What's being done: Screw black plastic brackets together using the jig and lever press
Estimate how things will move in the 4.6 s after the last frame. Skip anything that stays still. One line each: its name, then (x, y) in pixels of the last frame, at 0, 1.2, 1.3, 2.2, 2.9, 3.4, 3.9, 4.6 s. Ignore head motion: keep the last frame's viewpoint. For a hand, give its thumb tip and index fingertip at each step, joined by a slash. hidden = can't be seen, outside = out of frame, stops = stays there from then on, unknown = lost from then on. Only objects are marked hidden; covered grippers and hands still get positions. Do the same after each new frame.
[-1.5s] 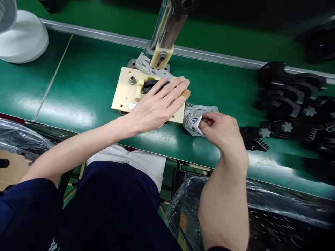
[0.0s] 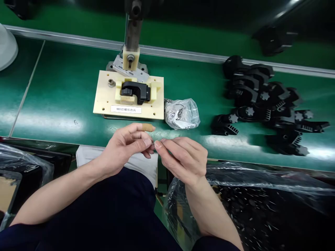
small metal fastener: (153, 143) (144, 113) (145, 108) (139, 79) (131, 70) stops
left hand: (155, 137)/(155, 130) (121, 97)/(114, 77) (121, 81)/(108, 54) (129, 67)/(98, 40) (130, 66)/(110, 43) (129, 68)/(119, 41) (131, 72)/(122, 39) (131, 72)/(127, 25)
right hand: (161, 143)/(155, 145) (141, 115)/(139, 116) (145, 108)/(142, 111) (139, 76)/(136, 83) (134, 69)/(132, 79) stops

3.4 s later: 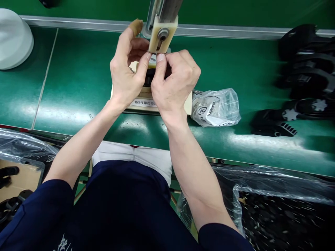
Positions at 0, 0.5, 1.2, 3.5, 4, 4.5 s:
left hand: (155, 52)/(144, 18) (157, 58)/(150, 10) (156, 58)/outside (145, 66)/(144, 16) (101, 107)/(93, 86) (102, 119)/(103, 111)

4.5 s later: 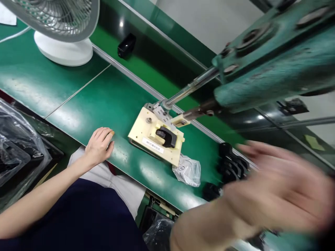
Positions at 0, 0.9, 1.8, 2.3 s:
black plastic bracket: (167, 136) (162, 169) (142, 189) (149, 197)
black knob with metal stud: (160, 133) (160, 174) hidden hidden
small metal fastener: hidden hidden (143, 187) (160, 188)
left hand: (113, 139)/(116, 133) (140, 172)/(143, 155) (119, 184)/(131, 157) (132, 188)/(139, 169)

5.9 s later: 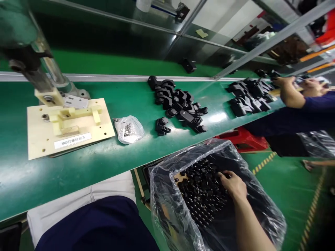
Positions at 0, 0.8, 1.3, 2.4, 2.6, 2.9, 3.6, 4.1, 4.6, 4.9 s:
black plastic bracket: hidden outside (38, 218) (62, 214) (61, 222) (70, 217) (79, 113) (76, 112) stops
black knob with metal stud: hidden hidden (124, 178) (66, 217) (63, 225) (75, 220) (65, 120) stops

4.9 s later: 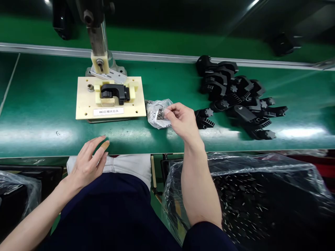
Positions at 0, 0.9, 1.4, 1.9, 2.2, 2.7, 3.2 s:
small metal fastener: (164, 112) (124, 151) (113, 147) (111, 88) (108, 75) stops
left hand: (105, 151)/(111, 141) (125, 149)/(123, 137) (114, 143)/(109, 131) (96, 86)/(89, 79) (103, 77)/(94, 61) (103, 76)/(96, 45) (101, 77)/(98, 44)
right hand: (163, 111)/(164, 113) (124, 149)/(125, 153) (114, 146)/(115, 151) (109, 89)/(108, 92) (105, 74)/(107, 78) (106, 72)/(107, 77) (105, 77)/(107, 75)

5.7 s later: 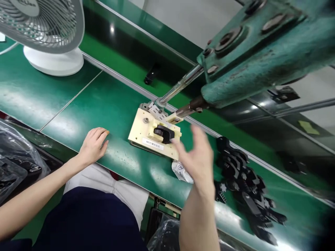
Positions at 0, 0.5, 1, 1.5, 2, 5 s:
black plastic bracket: (165, 133) (149, 168) (153, 193) (158, 197) (161, 198) hidden
black knob with metal stud: (158, 132) (139, 173) hidden hidden hidden hidden
small metal fastener: hidden (141, 160) (142, 184) (147, 187) (151, 189) hidden
left hand: (107, 140)/(111, 133) (129, 160)/(133, 153) (144, 195)/(147, 170) (124, 156)/(129, 149) (119, 161)/(126, 154) (49, 172)/(41, 144)

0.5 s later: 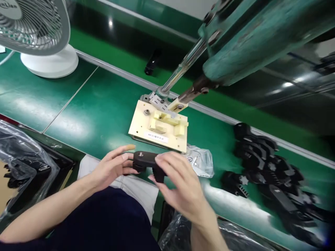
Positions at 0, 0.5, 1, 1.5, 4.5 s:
black plastic bracket: (149, 162) (155, 188) (161, 192) (165, 193) hidden
small metal fastener: (141, 154) (144, 179) (150, 182) (155, 184) hidden
left hand: (128, 155)/(134, 147) (145, 191)/(149, 164) (121, 150)/(128, 144) (115, 155)/(124, 148) (55, 170)/(43, 144)
right hand: (157, 168)/(155, 153) (148, 197)/(158, 174) (151, 198)/(166, 179) (157, 199)/(170, 181) (117, 201)/(119, 193)

